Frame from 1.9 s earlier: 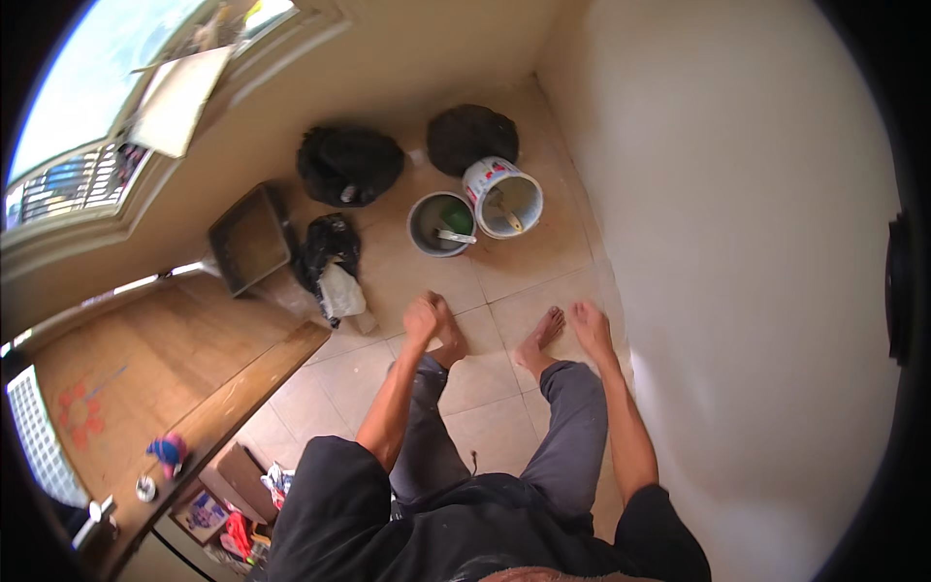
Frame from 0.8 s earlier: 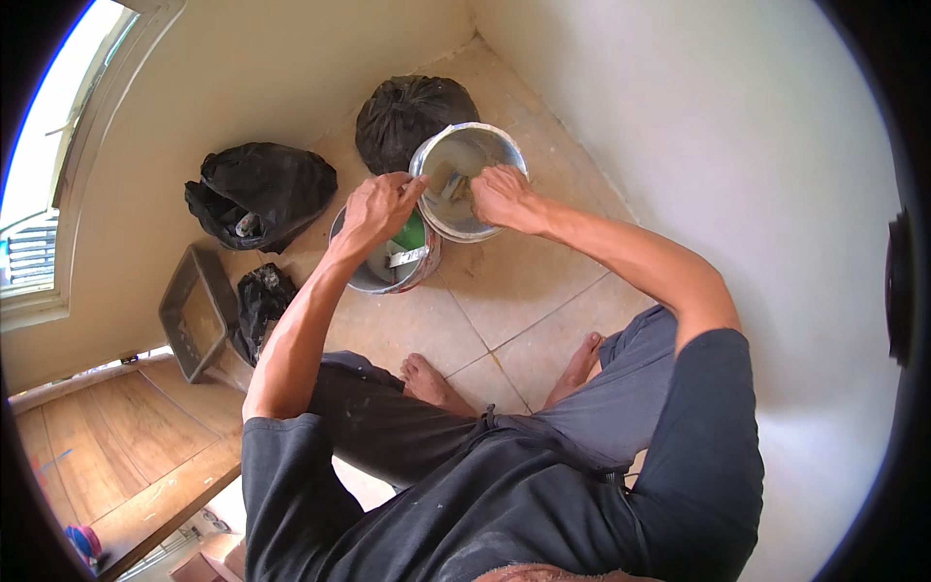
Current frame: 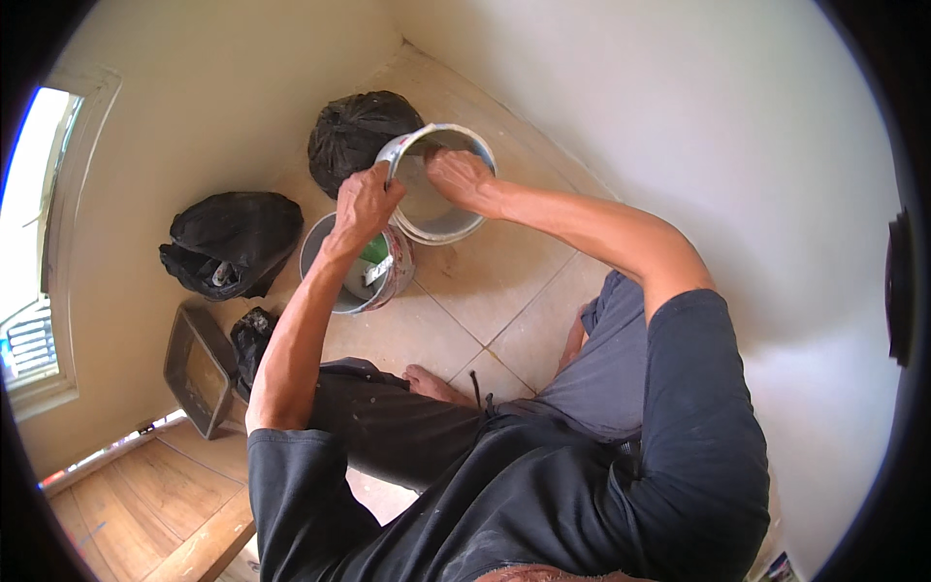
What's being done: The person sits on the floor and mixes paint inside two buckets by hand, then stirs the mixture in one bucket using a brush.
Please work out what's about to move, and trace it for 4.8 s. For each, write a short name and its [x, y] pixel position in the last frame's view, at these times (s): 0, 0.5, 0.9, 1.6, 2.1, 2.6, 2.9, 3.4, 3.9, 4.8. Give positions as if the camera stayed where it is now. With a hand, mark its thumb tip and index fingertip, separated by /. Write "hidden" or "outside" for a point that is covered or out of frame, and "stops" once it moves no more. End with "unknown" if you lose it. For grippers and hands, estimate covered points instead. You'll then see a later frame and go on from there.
paintbrush with yellow handle: [435, 157] [425, 181] [427, 159] [416, 162] [441, 185] [439, 174] [427, 181] [434, 197] [438, 191] [449, 163]
left hand: [397, 183]/[386, 177] [386, 175]/[382, 166] [380, 175]/[378, 158] [406, 176]/[401, 158] [402, 174]/[407, 148] [403, 171]/[407, 145] [406, 175]/[408, 150] [415, 175]/[419, 151] [418, 171]/[416, 146] [425, 170]/[423, 146]
right hand: [446, 175]/[445, 173] [441, 194]/[440, 191] [440, 180]/[439, 180] [450, 170]/[441, 164] [456, 197]/[457, 193] [447, 191]/[457, 189] [438, 194]/[447, 192] [448, 202]/[445, 202] [443, 206]/[445, 200] [467, 170]/[474, 169]

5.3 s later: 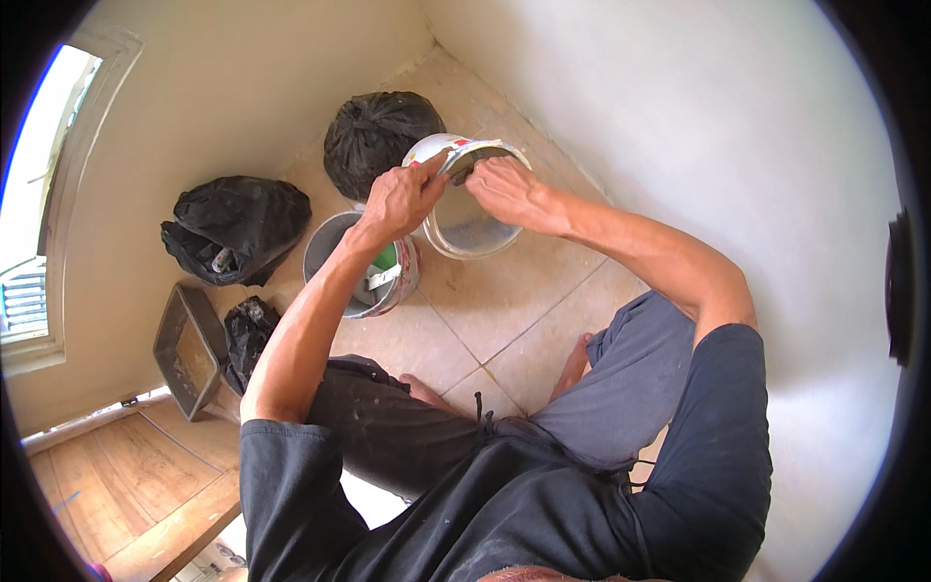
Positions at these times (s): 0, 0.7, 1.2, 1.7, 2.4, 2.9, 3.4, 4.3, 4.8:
paintbrush with yellow handle: [465, 175] [467, 178] [454, 195] [456, 197] [440, 198] [444, 218] [440, 208] [464, 217] [447, 202]
left hand: [444, 178]/[445, 153] [437, 178]/[441, 153] [441, 177]/[447, 150] [444, 183]/[454, 149] [431, 173]/[444, 147] [436, 178]/[450, 153] [442, 179]/[455, 153] [448, 175]/[464, 147] [444, 181]/[463, 156]
right hand: [482, 191]/[484, 190] [482, 188]/[488, 190] [475, 210]/[475, 203] [467, 206]/[473, 203] [454, 207]/[459, 206] [462, 229]/[462, 228] [458, 219]/[459, 215] [476, 218]/[471, 216] [464, 218]/[465, 214]

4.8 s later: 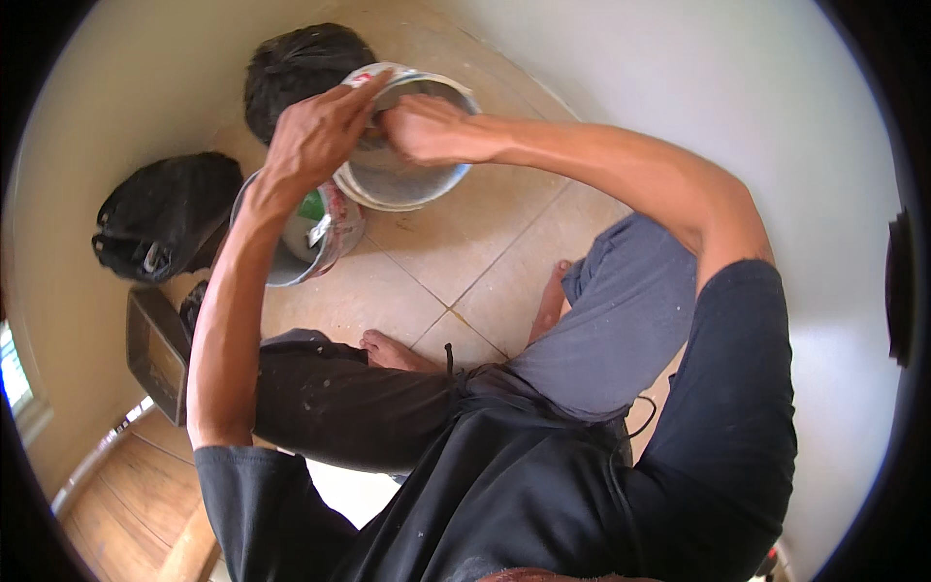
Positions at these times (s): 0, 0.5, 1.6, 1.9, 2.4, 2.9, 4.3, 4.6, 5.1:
paintbrush with yellow handle: [378, 132] [389, 149] [389, 152] [389, 139] [390, 157] [393, 155] [392, 152] [390, 134] [390, 141]
left hand: [367, 107]/[387, 75] [362, 104]/[362, 81] [372, 99]/[378, 74] [364, 99]/[370, 77] [360, 117]/[367, 92] [372, 110]/[378, 86] [379, 116]/[393, 80] [366, 119]/[382, 85] [373, 115]/[390, 83]
right hand: [400, 147]/[401, 143] [404, 159]/[405, 148] [413, 158]/[409, 156] [412, 143]/[411, 138] [412, 164]/[410, 159] [414, 167]/[415, 159] [413, 162]/[413, 158] [415, 150]/[414, 144] [414, 153]/[419, 147]

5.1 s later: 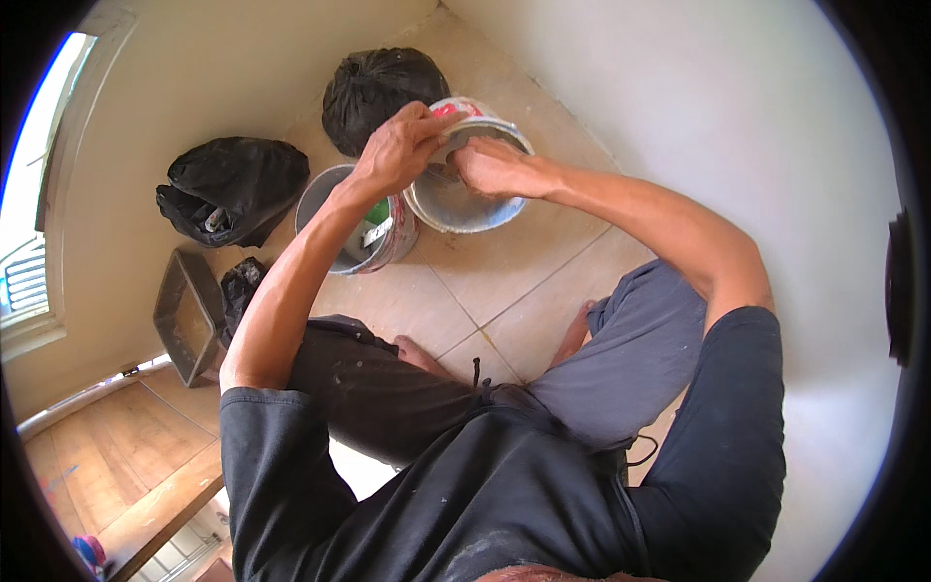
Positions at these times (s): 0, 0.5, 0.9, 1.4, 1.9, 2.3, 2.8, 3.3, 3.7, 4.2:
paintbrush with yellow handle: [451, 167] [459, 155] [466, 144] [468, 140] [465, 177] [442, 181] [443, 160] [454, 163] [452, 187] [449, 186]
left hand: [442, 142]/[459, 117] [441, 138]/[454, 106] [426, 132]/[438, 102] [449, 136]/[458, 102] [435, 133]/[449, 99] [430, 133]/[450, 101] [446, 142]/[450, 120] stops
right hand: [471, 182]/[476, 178] [465, 167]/[469, 162] [483, 163]/[484, 162] [482, 149]/[474, 144] [479, 183]/[480, 179] [455, 193]/[457, 187] [460, 185]/[461, 180] [470, 182]/[473, 178] [473, 199]/[473, 196] [467, 198]/[469, 194]

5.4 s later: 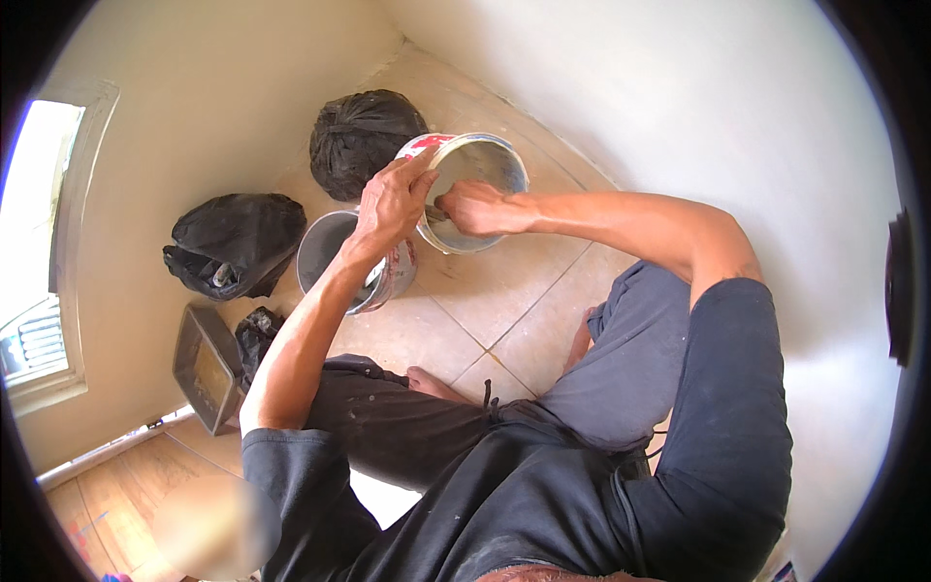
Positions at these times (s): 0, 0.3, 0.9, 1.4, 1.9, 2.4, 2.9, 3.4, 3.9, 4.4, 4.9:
white paint bucket with red label: [465, 192] [454, 188] [458, 189] [466, 190] [465, 188] [463, 186] [464, 185] [454, 192] [446, 196] [443, 191] [455, 196]
paintbrush with yellow handle: [439, 212] [448, 202] [451, 198] [446, 194] [444, 183] [453, 196] [453, 202] [432, 206] [444, 198] [442, 204] [433, 209]
left hand: [433, 174]/[431, 149] [422, 175]/[419, 149] [422, 174]/[420, 144] [435, 173]/[429, 152] [428, 172]/[426, 140] [418, 167]/[418, 137] [424, 169]/[424, 137] [412, 173]/[428, 133] [424, 175]/[438, 134] [413, 173]/[421, 137] [422, 175]/[430, 141]
right hand: [458, 222]/[459, 217] [466, 204]/[465, 201] [471, 200]/[472, 194] [458, 203]/[460, 201] [455, 200]/[461, 195] [465, 200]/[464, 196] [469, 207]/[470, 203] [453, 215]/[451, 212] [437, 197]/[438, 194] [452, 209]/[447, 208] [448, 221]/[448, 215]

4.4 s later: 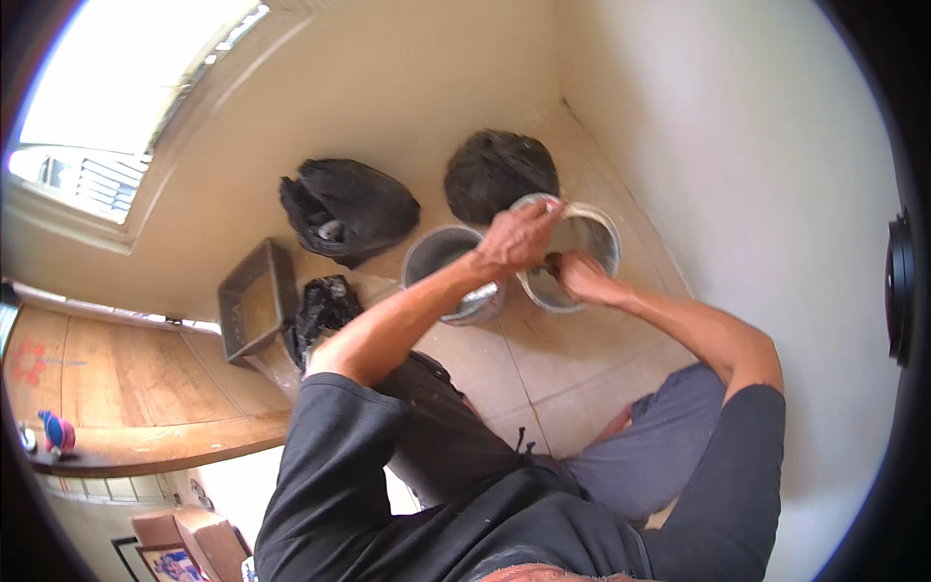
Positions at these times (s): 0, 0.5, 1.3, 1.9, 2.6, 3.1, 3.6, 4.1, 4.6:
paintbrush with yellow handle: [551, 265] [543, 266] [553, 271] [550, 264] [544, 246] [541, 256] [546, 249] [552, 244] [558, 245]
right hand: [559, 273]/[554, 269] [552, 281]/[553, 276] [563, 280]/[562, 277] [561, 274]/[560, 271] [550, 256]/[559, 257] [554, 273]/[554, 269] [556, 270]/[553, 265] [563, 266]/[563, 263] [570, 267]/[573, 265]

